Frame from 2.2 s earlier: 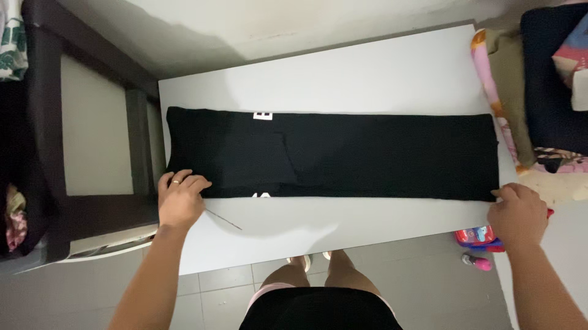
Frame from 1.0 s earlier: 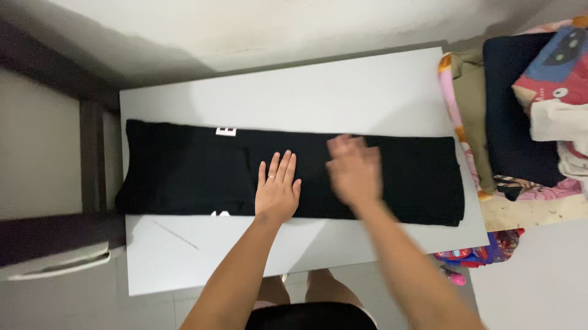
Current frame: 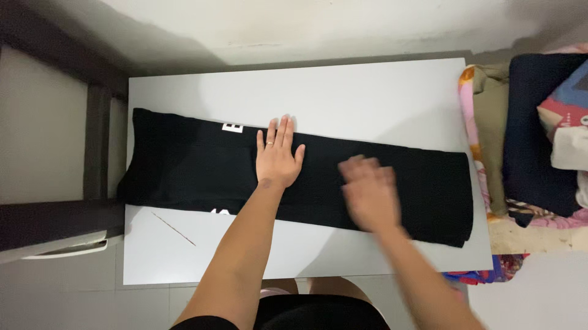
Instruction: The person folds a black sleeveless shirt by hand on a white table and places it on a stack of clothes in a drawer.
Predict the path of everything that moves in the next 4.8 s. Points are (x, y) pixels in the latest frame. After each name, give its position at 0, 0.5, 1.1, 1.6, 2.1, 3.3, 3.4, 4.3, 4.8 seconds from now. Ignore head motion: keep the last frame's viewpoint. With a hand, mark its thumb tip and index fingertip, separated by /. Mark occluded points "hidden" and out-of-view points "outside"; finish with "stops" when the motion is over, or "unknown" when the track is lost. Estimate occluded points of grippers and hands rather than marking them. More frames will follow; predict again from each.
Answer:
left hand: (302, 146)/(289, 119) (301, 146)/(287, 118) (300, 142)/(286, 115) (194, 159)/(174, 138) (193, 141)/(174, 122) (162, 125)/(138, 109) (169, 128)/(145, 107) (235, 192)/(224, 169) (234, 193)/(225, 172)
right hand: (347, 189)/(351, 163) (325, 170)/(328, 149) (454, 153)/(470, 150) (343, 179)/(346, 155) (252, 164)/(259, 138) (315, 184)/(323, 158) (362, 185)/(376, 161) (400, 191)/(428, 174) (399, 192)/(425, 174)

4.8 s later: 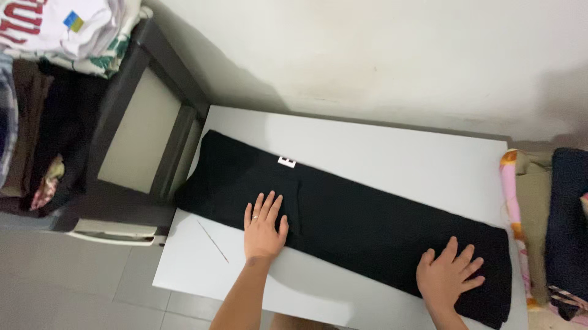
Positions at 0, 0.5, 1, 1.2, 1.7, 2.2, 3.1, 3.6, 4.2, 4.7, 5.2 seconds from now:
black Chicago Bulls shirt: (338, 222) (338, 222) (338, 222) (338, 222) (338, 222) (338, 222) (335, 201) (376, 251) (338, 271) (322, 246) (326, 236)
left hand: (283, 217)/(279, 197) (284, 216)/(282, 194) (285, 217)/(282, 195) (286, 217)/(284, 194) (285, 216)/(282, 194) (284, 217)/(282, 195) (296, 212)/(284, 185) (309, 241)/(302, 215) (320, 216)/(346, 238) (307, 214)/(313, 208) (259, 242)/(255, 234)
right hand: (429, 254)/(456, 241) (304, 229)/(305, 202) (433, 222)/(456, 210) (319, 228)/(321, 206) (462, 237)/(484, 226) (452, 238)/(480, 224) (464, 260)/(496, 263) (557, 314)/(556, 301) (380, 266)/(388, 234) outside/(341, 291) (376, 315)/(387, 309)

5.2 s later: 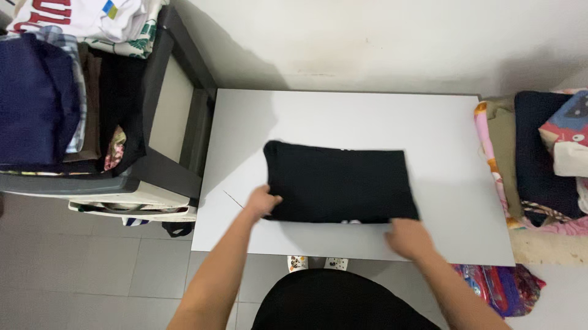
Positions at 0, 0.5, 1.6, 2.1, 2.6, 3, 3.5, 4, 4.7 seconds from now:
black Chicago Bulls shirt: (338, 184) (347, 183) (344, 183) (344, 183) (342, 191) (408, 160) (404, 160) (355, 176) (353, 178)
left hand: (281, 198)/(276, 193) (295, 176)/(292, 170) (303, 171)/(298, 153) (299, 171)/(295, 153) (300, 180)/(294, 162) (276, 200)/(265, 180) (282, 178)/(299, 183) (301, 196)/(281, 191) (311, 191)/(303, 170)
right hand: (388, 237)/(396, 233) (402, 229)/(405, 213) (382, 174)/(386, 157) (341, 167)/(342, 150) (402, 188)/(416, 179) (469, 142)/(465, 125) (314, 182)/(319, 152) (339, 201)/(334, 194) (391, 168)/(398, 151)

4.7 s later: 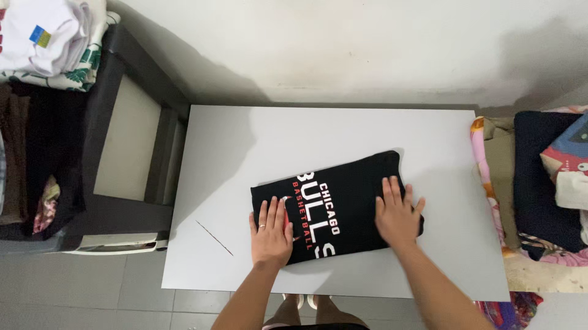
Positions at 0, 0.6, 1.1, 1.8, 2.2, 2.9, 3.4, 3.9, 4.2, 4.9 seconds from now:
left hand: (288, 225)/(280, 201) (290, 223)/(274, 201) (291, 219)/(272, 198) (267, 198)/(248, 182) (269, 238)/(261, 213) (272, 244)/(261, 218) (270, 273)/(271, 269) (264, 276)/(269, 271) (279, 260)/(287, 242) (296, 212)/(281, 191)
right hand: (378, 200)/(386, 180) (341, 172)/(351, 155) (369, 197)/(374, 176) (364, 204)/(379, 185) (362, 235)/(363, 212) (399, 233)/(411, 211) (428, 224)/(429, 223) (419, 243)/(425, 241) (387, 232)/(397, 215) (301, 223)/(300, 202)

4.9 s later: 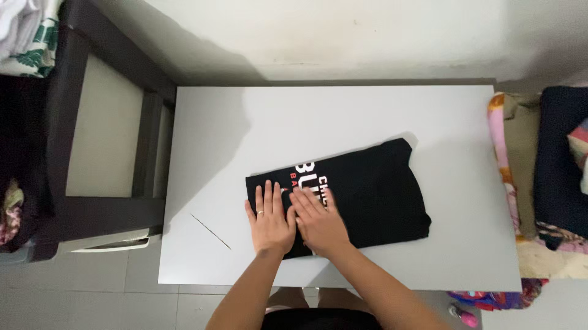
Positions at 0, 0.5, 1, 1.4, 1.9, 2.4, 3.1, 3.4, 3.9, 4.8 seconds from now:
black Chicago Bulls shirt: (338, 202) (338, 202) (338, 202) (338, 202) (338, 202) (336, 216) (331, 177) (328, 205) stops
left hand: (292, 208)/(274, 184) (291, 209)/(274, 186) (287, 210)/(275, 188) (285, 210)/(273, 188) (285, 211)/(271, 186) (258, 209)/(257, 195) (236, 216)/(248, 207) (248, 263)/(258, 252) (262, 261)/(259, 256) (245, 261)/(251, 256)
right hand: (298, 220)/(295, 196) (313, 193)/(315, 172) (321, 183)/(328, 161) (351, 148)/(363, 125) (355, 156)/(357, 132) (390, 193)/(384, 181) (420, 210)/(406, 199) (408, 233)/(407, 220) (400, 220)/(412, 215) (411, 233)/(417, 237)

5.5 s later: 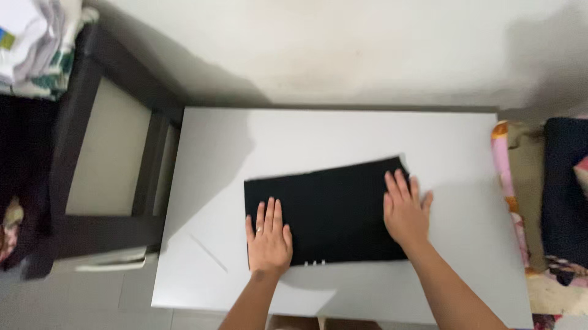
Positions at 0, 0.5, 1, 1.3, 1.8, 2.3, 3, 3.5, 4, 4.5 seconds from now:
black Chicago Bulls shirt: (329, 215) (329, 215) (329, 215) (329, 215) (329, 215) (329, 215) (329, 215) (329, 215) (329, 215) (339, 226)
left hand: (286, 225)/(275, 200) (285, 225)/(275, 199) (307, 206)/(301, 183) (262, 209)/(255, 187) (263, 210)/(254, 187) (263, 209)/(254, 186) (259, 234)/(238, 214) (288, 222)/(277, 197) (286, 224)/(276, 199) (269, 204)/(273, 191)
right hand: (380, 194)/(385, 171) (355, 188)/(359, 165) (369, 186)/(371, 166) (359, 184)/(373, 161) (365, 174)/(376, 152) (340, 210)/(336, 188) (367, 198)/(374, 175) (371, 205)/(380, 180) (323, 191)/(320, 172) (400, 197)/(390, 181)

